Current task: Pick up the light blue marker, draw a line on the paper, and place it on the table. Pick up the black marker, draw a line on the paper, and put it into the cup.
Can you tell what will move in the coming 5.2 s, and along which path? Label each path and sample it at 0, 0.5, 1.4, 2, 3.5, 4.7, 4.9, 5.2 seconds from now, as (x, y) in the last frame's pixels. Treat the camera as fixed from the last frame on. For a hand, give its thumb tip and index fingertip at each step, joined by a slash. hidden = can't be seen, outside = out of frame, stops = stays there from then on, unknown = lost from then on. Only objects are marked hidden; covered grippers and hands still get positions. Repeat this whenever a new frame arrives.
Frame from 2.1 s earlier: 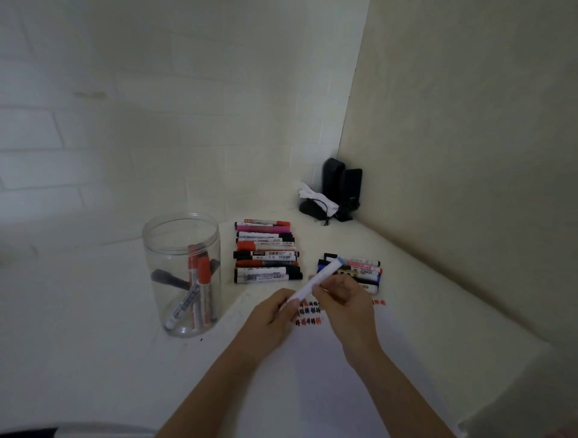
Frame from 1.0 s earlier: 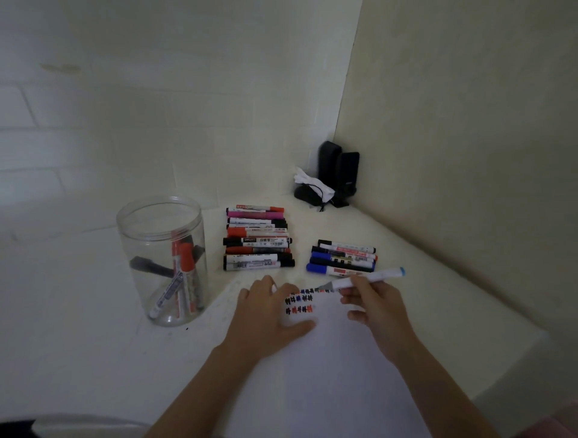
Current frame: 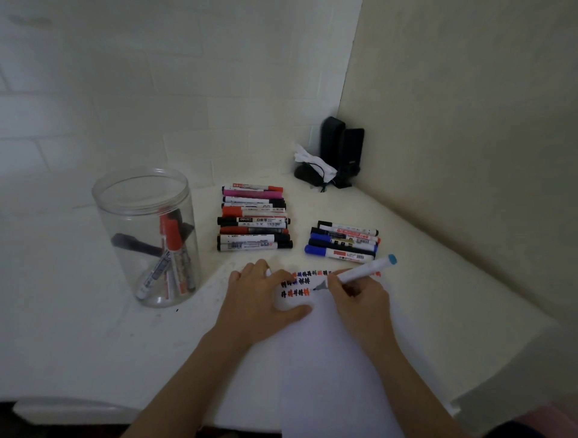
white marker with light blue ends: (357, 273) (355, 274) (355, 267) (323, 267) (338, 261) stops
black-capped whiteboard marker with bold print: (254, 238) (254, 238) (254, 238) (254, 238) (260, 237) (309, 269) (319, 270) (321, 269)
left hand: (310, 307)/(293, 273) (310, 307)/(293, 274) (279, 276)/(287, 264) (279, 276)/(289, 269) (254, 243)/(261, 224) (278, 279)/(279, 275) (290, 278)/(291, 275) (300, 276)/(297, 290)
right hand: (329, 276)/(330, 279) (328, 279)/(329, 285) (329, 272)/(326, 270) (297, 271)/(294, 268) (349, 266)/(352, 255) (323, 260)/(320, 268) (302, 266)/(298, 281) (300, 268)/(299, 276)

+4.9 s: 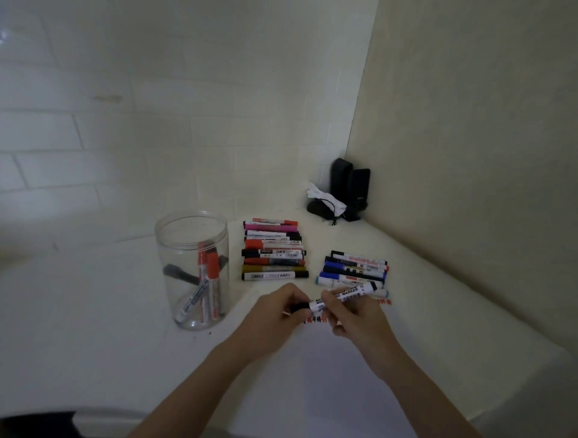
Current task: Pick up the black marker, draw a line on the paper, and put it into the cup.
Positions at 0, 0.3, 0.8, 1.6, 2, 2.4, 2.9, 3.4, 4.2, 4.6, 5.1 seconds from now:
black-capped whiteboard marker with bold print: (336, 297) (337, 296) (350, 296) (364, 295) (361, 296) (361, 296) (365, 297) (376, 291) (340, 298) (333, 299) (330, 301)
left hand: (310, 305)/(310, 302) (319, 303)/(317, 315) (320, 320)/(311, 290) (323, 325)/(311, 298) (320, 323)/(311, 299) (320, 323)/(311, 298) (320, 323)/(311, 299) (287, 297)/(300, 278) (298, 305)/(307, 297) (297, 307)/(305, 300) (299, 297)/(293, 285)
right hand: (321, 294)/(318, 307) (319, 295)/(319, 303) (338, 289)/(329, 293) (341, 300)/(342, 307) (337, 300)/(339, 306) (337, 303)/(338, 304) (339, 301)/(341, 305) (350, 291)/(351, 302) (330, 291)/(323, 297) (315, 294)/(312, 306) (349, 296)/(342, 299)

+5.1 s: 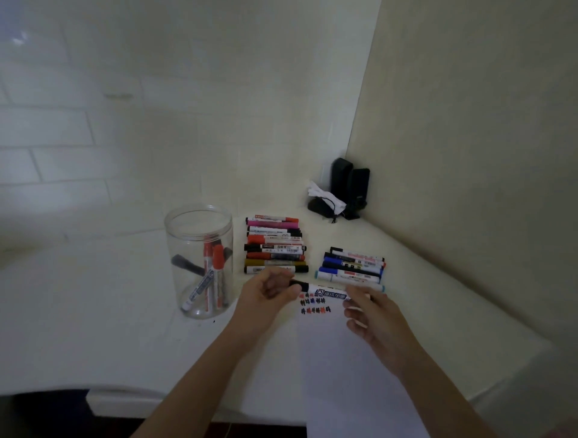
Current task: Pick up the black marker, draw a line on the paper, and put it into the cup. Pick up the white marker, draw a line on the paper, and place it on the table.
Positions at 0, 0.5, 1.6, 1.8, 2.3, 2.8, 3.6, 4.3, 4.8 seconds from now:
black-capped whiteboard marker with bold print: (328, 293) (253, 226) (202, 278) stops
white marker with black cap: (275, 269) (275, 269) (275, 269) (275, 270) (312, 250) (351, 285) (343, 286) (355, 308) (361, 303)
left hand: (299, 287)/(293, 276) (232, 195)/(221, 189) (279, 288)/(279, 286) (277, 291)/(276, 290) (274, 280)/(273, 290) (327, 285)/(330, 286) (315, 275)/(319, 282) (270, 253)/(280, 256) (311, 284)/(311, 281)
right hand: (346, 287)/(339, 290) (277, 250)/(279, 250) (307, 275)/(298, 262) (284, 271)/(277, 253) (307, 252)/(308, 257) (334, 280)/(330, 285) (352, 283)/(342, 281) (349, 307)/(341, 303) (364, 281)/(352, 265)

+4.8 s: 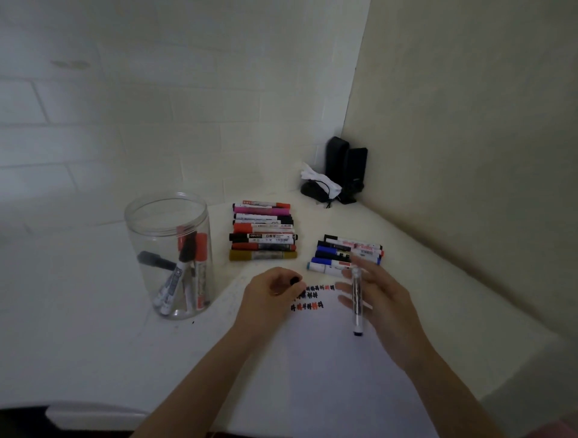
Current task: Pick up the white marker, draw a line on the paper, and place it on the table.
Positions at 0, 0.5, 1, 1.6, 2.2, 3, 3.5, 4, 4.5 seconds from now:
white marker with black cap: (357, 299) (362, 275) (361, 282) (360, 282) (363, 282) (365, 281) (337, 284) (330, 284) (317, 279)
left hand: (302, 279)/(301, 275) (300, 290)/(302, 284) (323, 313)/(319, 293) (323, 313)/(318, 293) (324, 314)/(319, 292) (291, 296)/(294, 287) (290, 294)/(295, 287) (287, 293)/(292, 288) (276, 275)/(271, 255)
right hand: (360, 275)/(347, 258) (340, 276)/(334, 285) (335, 290)/(336, 292) (334, 292)/(335, 291) (334, 289)/(338, 294) (334, 283)/(332, 284) (314, 283)/(311, 292) (302, 281)/(301, 299) (336, 289)/(330, 289)

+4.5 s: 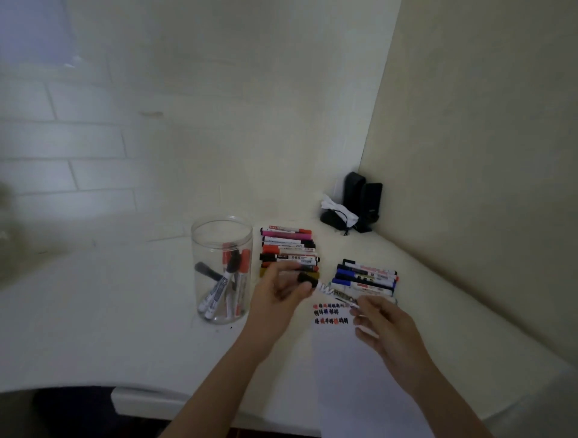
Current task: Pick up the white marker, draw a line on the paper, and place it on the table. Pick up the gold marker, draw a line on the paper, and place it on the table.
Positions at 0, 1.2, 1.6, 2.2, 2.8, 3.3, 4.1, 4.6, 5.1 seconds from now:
white marker with black cap: (340, 294) (226, 288) stops
gold marker: (289, 274) (289, 274) (289, 274) (291, 286) (306, 289) (356, 297) (393, 296) (386, 306) (386, 307)
dark marker with reddish-brown cap: (290, 266) (290, 266) (290, 266) (289, 277) stops
left hand: (308, 286)/(304, 269) (309, 261)/(307, 246) (305, 308)/(296, 294) (302, 309)/(294, 297) (289, 302)/(292, 287) (344, 302)/(347, 295) (350, 328)/(340, 298) (348, 329)/(337, 305) (349, 329)/(337, 305)
right hand: (358, 302)/(352, 302) (321, 273)/(317, 271) (307, 276)/(301, 266) (301, 282)/(302, 276) (319, 289)/(321, 290) (343, 284)/(340, 299) (368, 295)/(370, 297) (363, 305)/(366, 309) (364, 305)/(366, 313)

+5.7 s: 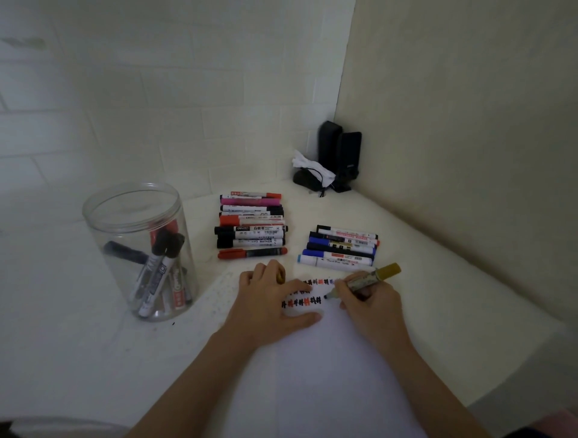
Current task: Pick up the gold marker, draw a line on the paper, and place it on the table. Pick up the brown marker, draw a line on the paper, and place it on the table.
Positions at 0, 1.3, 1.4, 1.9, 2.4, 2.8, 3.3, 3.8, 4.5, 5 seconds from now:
gold marker: (364, 282) (312, 280) (310, 280) (307, 282) (325, 273) (326, 268) (331, 263) stops
dark marker with reddish-brown cap: (253, 253) (253, 253) (253, 253) (253, 253) (253, 253) (254, 253) (272, 243) (327, 285) (357, 291) (340, 272)
left hand: (319, 313)/(308, 282) (287, 294)/(289, 282) (286, 292)/(287, 282) (284, 293)/(285, 282) (270, 275)/(275, 265) (244, 249)/(248, 235) (264, 256)/(266, 253) (314, 303)/(311, 275) (294, 311)/(283, 275) (290, 311)/(280, 275)
right hand: (337, 281)/(341, 291) (301, 274)/(300, 286) (299, 275)/(299, 285) (290, 275)/(292, 287) (336, 276)/(336, 266) (331, 273)/(333, 259) (322, 258)/(323, 254) (327, 272)/(317, 284) (330, 288)/(329, 303) (317, 277)/(320, 286)

